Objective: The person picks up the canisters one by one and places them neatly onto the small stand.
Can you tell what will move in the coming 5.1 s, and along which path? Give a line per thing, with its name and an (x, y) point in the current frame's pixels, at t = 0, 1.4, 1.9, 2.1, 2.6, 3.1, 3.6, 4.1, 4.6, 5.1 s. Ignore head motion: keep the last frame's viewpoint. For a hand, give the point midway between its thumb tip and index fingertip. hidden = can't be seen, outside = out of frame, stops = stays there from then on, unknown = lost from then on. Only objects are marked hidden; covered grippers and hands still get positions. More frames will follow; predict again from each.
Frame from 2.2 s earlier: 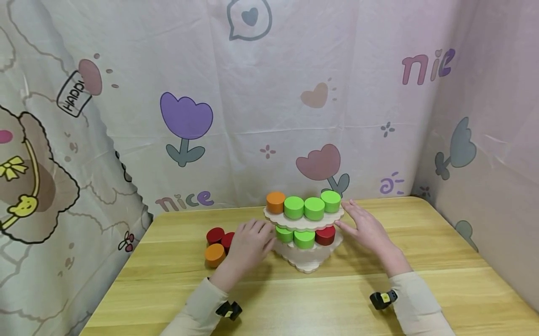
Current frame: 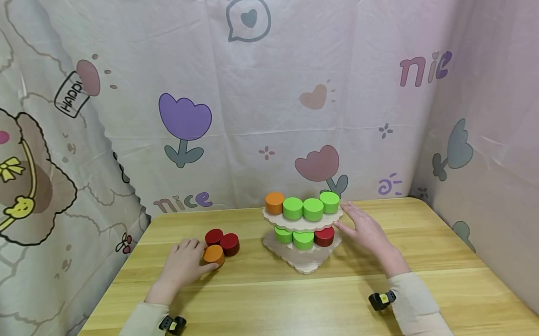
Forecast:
orange round canister: (214, 256) (229, 253) (248, 251) (257, 251) (275, 255) (291, 262) (306, 265) (313, 266) (313, 264) (321, 260)
left hand: (204, 259) (222, 259) (240, 256) (248, 256) (268, 259) (285, 265) (298, 268) (306, 269) (307, 269) (310, 262)

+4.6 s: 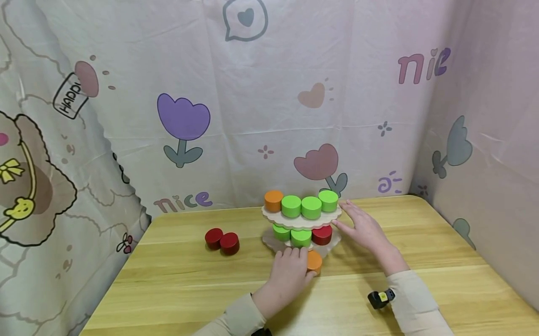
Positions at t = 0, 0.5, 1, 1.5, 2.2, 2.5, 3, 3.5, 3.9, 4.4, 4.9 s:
orange round canister: (312, 262) (320, 259) (323, 256) (321, 254) (330, 246) stops
left hand: (306, 267) (310, 260) (312, 260) (323, 278) (327, 282) (328, 278) (329, 275) (327, 277) (317, 282) (284, 281) (250, 266)

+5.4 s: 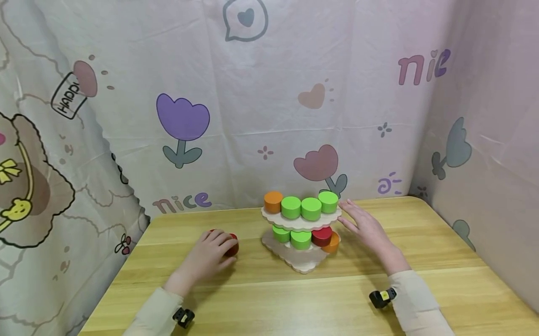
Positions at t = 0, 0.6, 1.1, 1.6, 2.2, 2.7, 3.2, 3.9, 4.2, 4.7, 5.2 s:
red round canister: (230, 245) (230, 245) (230, 245) (235, 246) (250, 250) (272, 259) (297, 270) (307, 271) (309, 268) (311, 263) (317, 260)
left hand: (230, 253) (227, 249) (226, 247) (231, 249) (247, 254) (270, 264) (295, 277) (305, 277) (308, 275) (308, 267) (315, 264)

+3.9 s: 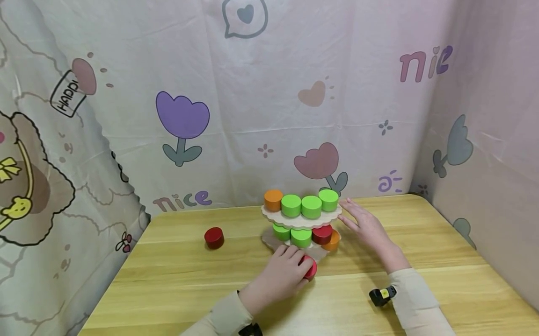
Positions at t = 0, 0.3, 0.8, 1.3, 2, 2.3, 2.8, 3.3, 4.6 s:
red round canister: (307, 269) (309, 266) (312, 261) (317, 258) stops
left hand: (305, 275) (308, 273) (308, 265) (315, 262) (318, 258) (318, 259) (301, 265) (270, 264) (212, 239)

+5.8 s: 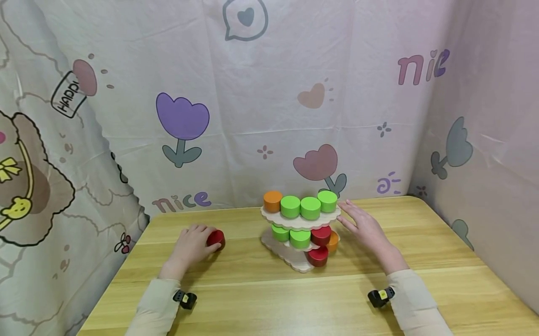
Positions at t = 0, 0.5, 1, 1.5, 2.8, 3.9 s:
red round canister: (216, 240) (222, 242) (237, 243) (257, 247) (291, 264) hidden
left hand: (211, 240) (218, 241) (234, 243) (254, 249) (290, 267) unknown

